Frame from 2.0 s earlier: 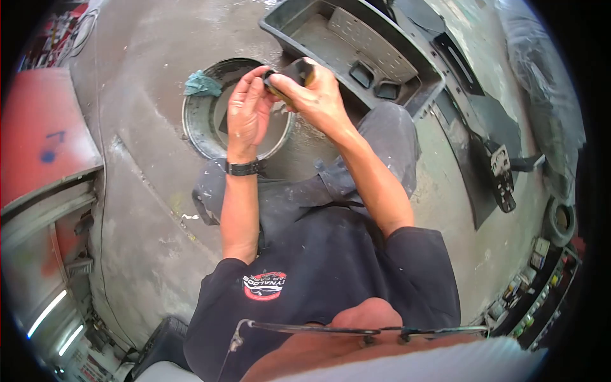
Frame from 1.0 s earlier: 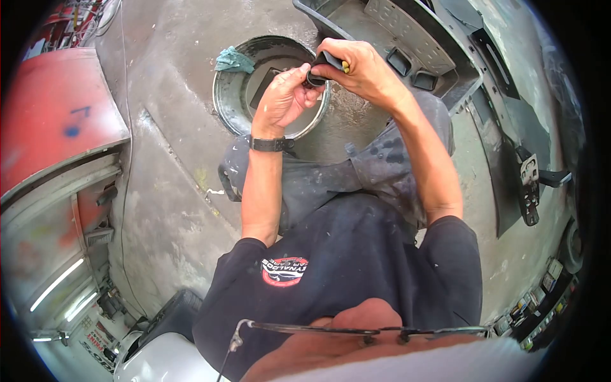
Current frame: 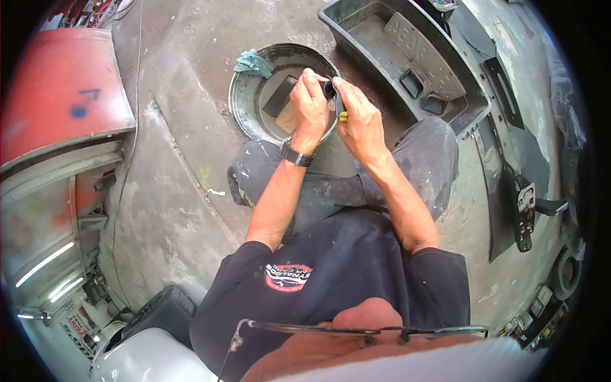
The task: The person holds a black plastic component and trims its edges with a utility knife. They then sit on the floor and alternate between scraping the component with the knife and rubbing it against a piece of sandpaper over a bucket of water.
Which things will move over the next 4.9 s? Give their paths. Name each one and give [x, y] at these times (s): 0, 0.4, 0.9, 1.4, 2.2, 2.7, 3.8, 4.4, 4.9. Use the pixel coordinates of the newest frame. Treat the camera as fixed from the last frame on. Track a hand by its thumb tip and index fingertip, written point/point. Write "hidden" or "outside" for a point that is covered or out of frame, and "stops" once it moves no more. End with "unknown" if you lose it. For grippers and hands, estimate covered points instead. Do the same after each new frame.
small black cylindrical plastic component: [327, 90] [325, 77] [317, 71] [359, 84] [357, 89] hidden hidden hidden [257, 60]
dark sandpaper wrapped around a yellow pad: [340, 105] [362, 98] [366, 120] [371, 144] [402, 113] [400, 120] hidden hidden [294, 73]
left hand: [309, 69]/[323, 83] [305, 65]/[324, 73] [303, 68]/[315, 64] [355, 81]/[356, 80] [355, 79]/[348, 86] [313, 107]/[309, 99] [266, 46]/[264, 50] [260, 46]/[261, 52] [241, 51]/[261, 57]
right hand: [341, 114]/[334, 82] [366, 103]/[362, 72] [370, 122]/[364, 108] [377, 152]/[371, 125] [402, 113]/[393, 104] [402, 115]/[395, 110] [270, 49]/[273, 48] [283, 73]/[284, 61] [299, 76]/[294, 66]

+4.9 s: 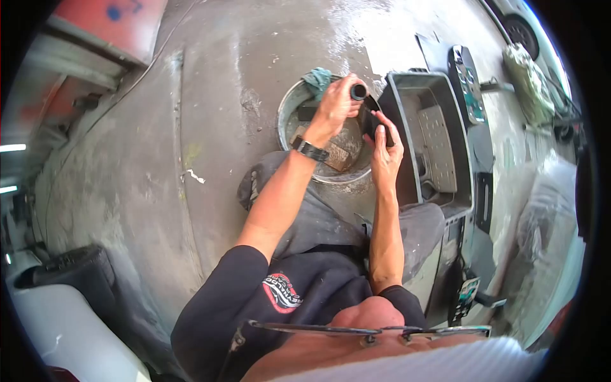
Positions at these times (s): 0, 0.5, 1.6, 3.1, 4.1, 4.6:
small black cylindrical plastic component: [358, 92] [367, 100] [373, 109] [377, 102] [399, 136] [397, 136]
dark sandpaper wrapped around a yellow pad: [374, 120] [377, 124] [403, 143] [405, 144] [407, 163] [407, 172]
left hand: [351, 74]/[362, 91] [361, 84]/[366, 96] [370, 91]/[375, 105] [368, 91]/[378, 95] [396, 122]/[403, 129] [393, 126]/[398, 131]
right hand: [379, 126]/[376, 115] [364, 136]/[371, 110] [397, 135]/[401, 114] [404, 146]/[410, 129] [405, 172]/[414, 139] [403, 181]/[416, 150]

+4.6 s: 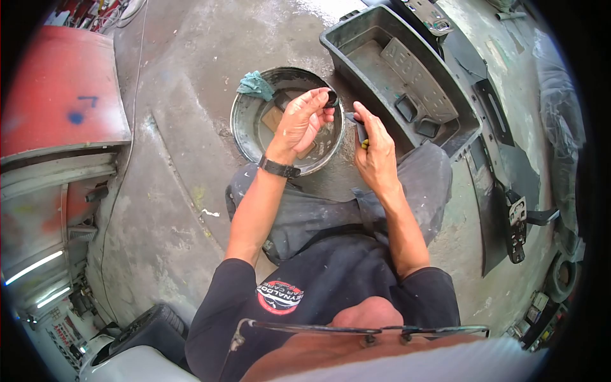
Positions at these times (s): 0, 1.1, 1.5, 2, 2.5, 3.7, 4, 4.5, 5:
small black cylindrical plastic component: [330, 99] [340, 123] [340, 130] [342, 129] [340, 118] [352, 128] [350, 123] [346, 119] [355, 121]
dark sandpaper wrapped around a yellow pad: [359, 130] [355, 149] [361, 138] [351, 137] [362, 143] [358, 127] [369, 130] [371, 140] [369, 143]
left hand: [317, 92]/[330, 93] [337, 116]/[339, 117] [335, 118]/[341, 125] [339, 121]/[342, 126] [330, 113]/[338, 110] [344, 122]/[351, 118] [339, 118]/[350, 116] [336, 116]/[347, 111] [357, 131]/[353, 112]
right hand: [363, 141]/[354, 103] [361, 157]/[348, 127] [371, 151]/[355, 121] [358, 161]/[347, 130] [369, 144]/[362, 130] [365, 141]/[360, 107] [373, 144]/[365, 110] [373, 148]/[373, 122] [363, 144]/[367, 121]

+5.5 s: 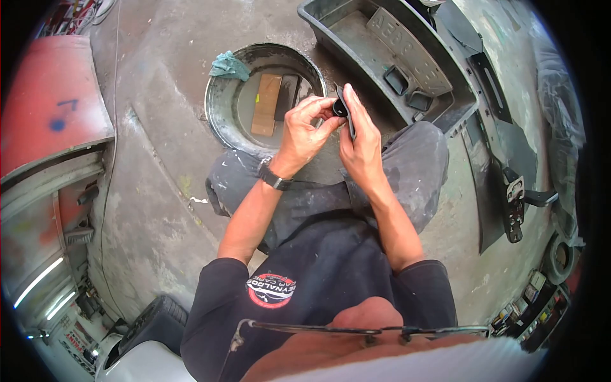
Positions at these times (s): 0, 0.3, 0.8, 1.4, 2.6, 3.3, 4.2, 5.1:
dark sandpaper wrapped around a yellow pad: [347, 113] [344, 107] [340, 116] [339, 107] [352, 143] [352, 125] [349, 115] [358, 119]
right hand: [348, 129]/[347, 91] [353, 132]/[346, 90] [353, 136]/[344, 89] [347, 129]/[343, 88] [362, 145]/[342, 108] [360, 143]/[349, 101] [360, 137]/[353, 96] [363, 134]/[349, 91]

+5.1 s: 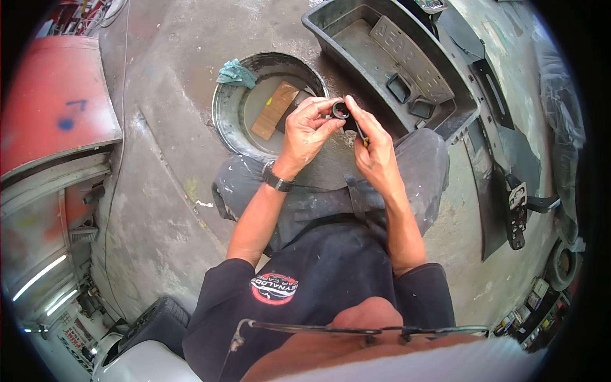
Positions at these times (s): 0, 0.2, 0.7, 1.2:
dark sandpaper wrapped around a yellow pad: [358, 127] [354, 131] [363, 122] [348, 116]
right hand: [363, 141]/[349, 100] [364, 148]/[350, 106] [368, 141]/[363, 106] [354, 141]/[348, 96]

